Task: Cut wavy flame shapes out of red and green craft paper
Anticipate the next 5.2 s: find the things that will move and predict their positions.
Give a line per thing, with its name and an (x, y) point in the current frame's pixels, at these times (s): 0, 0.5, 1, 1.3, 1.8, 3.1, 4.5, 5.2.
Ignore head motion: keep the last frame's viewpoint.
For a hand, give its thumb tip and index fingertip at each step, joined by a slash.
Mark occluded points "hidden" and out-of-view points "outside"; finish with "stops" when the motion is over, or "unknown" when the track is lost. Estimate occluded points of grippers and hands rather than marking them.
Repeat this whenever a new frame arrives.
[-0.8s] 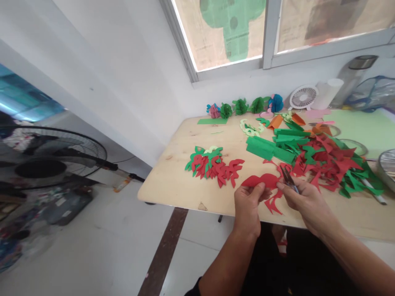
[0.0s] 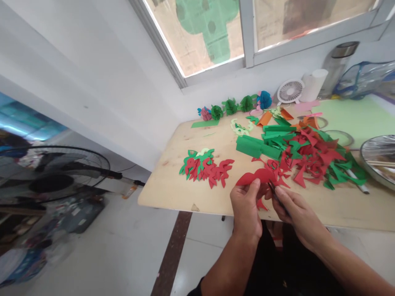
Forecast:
red paper flame cutout: (257, 177) (244, 179) (257, 174) (259, 174) (249, 177) (259, 179) (255, 176) (267, 173)
small dark scissors: (275, 193) (265, 191) (275, 187) (278, 187) (268, 190) (276, 189) (281, 191) (273, 187)
left hand: (262, 179)/(262, 178) (250, 178)/(251, 179) (262, 175)/(262, 173) (264, 176)/(266, 175) (255, 179)/(257, 179) (266, 181)/(268, 181) (249, 178)/(247, 181) (263, 177)/(261, 183)
right hand: (274, 188)/(272, 204) (263, 186)/(266, 206) (275, 183)/(272, 199) (277, 183)/(273, 199) (268, 185)/(266, 202) (276, 187)/(276, 204) (278, 178)/(273, 192) (271, 183)/(272, 203)

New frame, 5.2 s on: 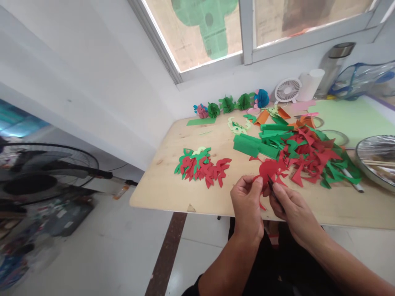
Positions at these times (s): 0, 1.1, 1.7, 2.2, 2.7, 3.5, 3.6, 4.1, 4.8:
red paper flame cutout: (267, 173) (265, 175) (256, 180) (254, 182) (267, 183) (257, 186) (256, 186) (262, 189) (272, 182)
small dark scissors: (273, 187) (271, 189) (264, 192) (264, 191) (275, 191) (267, 191) (266, 191) (271, 193) (279, 188)
left hand: (263, 178)/(261, 183) (260, 182)/(258, 188) (252, 183)/(250, 188) (252, 185)/(249, 190) (266, 185)/(265, 190) (253, 181)/(253, 186) (251, 182)/(251, 187) (257, 183)/(257, 189) (267, 179)/(265, 183)
right hand: (271, 184)/(272, 203) (270, 186)/(268, 204) (263, 190)/(261, 206) (263, 190)/(262, 207) (273, 188)/(280, 206) (263, 188)/(270, 207) (261, 190)/(270, 208) (266, 190)/(269, 208) (278, 187)/(282, 204)

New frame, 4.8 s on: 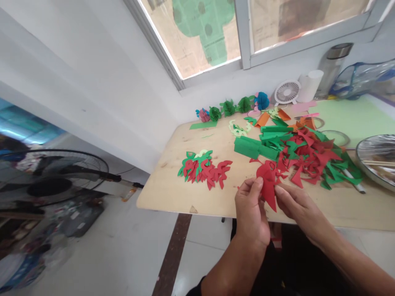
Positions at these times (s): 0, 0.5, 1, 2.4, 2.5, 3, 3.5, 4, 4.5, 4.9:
red paper flame cutout: (267, 183) (257, 190) (239, 188) (255, 179) (256, 179) (266, 177) (267, 178) (261, 179) stops
small dark scissors: (276, 189) (274, 180) (281, 168) (263, 192) (264, 193) (272, 191) (272, 192) (267, 193) stops
left hand: (262, 180)/(261, 184) (256, 183)/(256, 188) (236, 176)/(233, 180) (250, 184)/(249, 187) (252, 185)/(252, 187) (262, 184)/(262, 187) (264, 186)/(262, 188) (256, 186)/(256, 189) (252, 184)/(249, 186) (254, 185)/(251, 187)
right hand: (274, 188)/(278, 205) (261, 184)/(266, 190) (270, 173)/(271, 170) (263, 190)/(261, 206) (264, 190)/(261, 207) (272, 189)/(272, 208) (272, 189)/(276, 211) (267, 189)/(264, 208) (261, 189)/(263, 208) (263, 190)/(266, 208)

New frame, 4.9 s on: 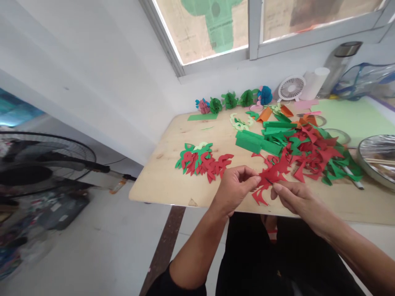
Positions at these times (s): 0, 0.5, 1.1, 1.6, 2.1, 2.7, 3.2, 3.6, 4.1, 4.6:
red paper flame cutout: (270, 175) (268, 167) (271, 166) (270, 166) (270, 167) (269, 166) (269, 168) (268, 169) (273, 167) (279, 164)
small dark scissors: (273, 186) (278, 187) (278, 185) (277, 185) (278, 185) (278, 185) (278, 187) (277, 187) (281, 185) (288, 181)
left hand: (264, 178)/(260, 181) (264, 172)/(260, 175) (272, 174)/(269, 179) (272, 175)/(269, 181) (272, 175)/(269, 181) (272, 176)/(268, 181) (272, 179)/(268, 182) (271, 176)/(268, 181) (276, 174)/(271, 179) (283, 171)/(279, 175)
right hand: (271, 183)/(273, 202) (279, 185)/(274, 201) (277, 182)/(273, 197) (276, 182)/(278, 199) (277, 181)/(275, 200) (277, 180)/(274, 199) (277, 182)/(275, 200) (277, 182)/(275, 201) (280, 181)/(279, 199) (288, 177)/(284, 194)

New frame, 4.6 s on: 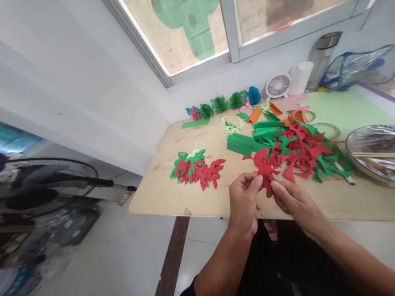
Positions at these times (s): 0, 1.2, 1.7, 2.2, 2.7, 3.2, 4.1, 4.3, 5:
red paper flame cutout: (264, 168) (261, 170) (254, 170) (236, 168) (218, 166) (214, 170) stops
small dark scissors: (272, 185) (275, 175) (283, 180) (282, 173) (278, 181) (297, 181) (295, 171) (286, 169) (259, 153)
small bunch of red paper scraps: (274, 166) (274, 166) (274, 166) (274, 166) (274, 166) (265, 170) (273, 152) (263, 155) hidden
folded green paper: (239, 144) (239, 144) (239, 144) (239, 144) (239, 144) (239, 144) (239, 144) (237, 143) (239, 157)
left hand: (264, 177)/(261, 180) (256, 176)/(255, 180) (252, 170)/(252, 177) (229, 167)/(230, 174) (214, 164)/(213, 164) (263, 199)/(258, 178) (275, 159)/(272, 145) (244, 154)/(249, 146) (236, 168)/(242, 165)
right hand: (271, 181)/(269, 199) (262, 178)/(266, 185) (270, 184)/(273, 190) (269, 171)/(269, 168) (265, 180)/(263, 182) (285, 181)/(279, 180) (283, 168)/(278, 169) (276, 170)/(273, 166) (261, 155)/(263, 152)

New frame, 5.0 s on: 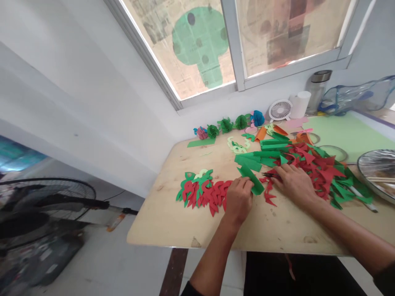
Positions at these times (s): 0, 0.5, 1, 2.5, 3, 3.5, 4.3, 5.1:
small dark scissors: (270, 174) hidden hidden hidden hidden hidden hidden (274, 182)
folded green paper: (251, 179) (262, 174) (270, 175) (268, 175) (268, 174) (268, 173) (267, 176) (255, 171)
folded green paper: hidden hidden hidden hidden hidden hidden (276, 170) (283, 166)
left hand: (249, 191)/(255, 188) (254, 192)/(257, 178) (276, 189)/(268, 179) (266, 181)/(262, 171) (275, 187)/(268, 171) (271, 184)/(266, 171) (271, 186)/(266, 172) (257, 180)/(252, 171)
right hand: (273, 177)/(274, 173) (266, 184)/(271, 190) (275, 181)/(270, 187) (273, 179)/(272, 183) (272, 179)/(273, 185) (271, 179)/(272, 183) (272, 182)/(271, 184) (282, 174)/(283, 178)

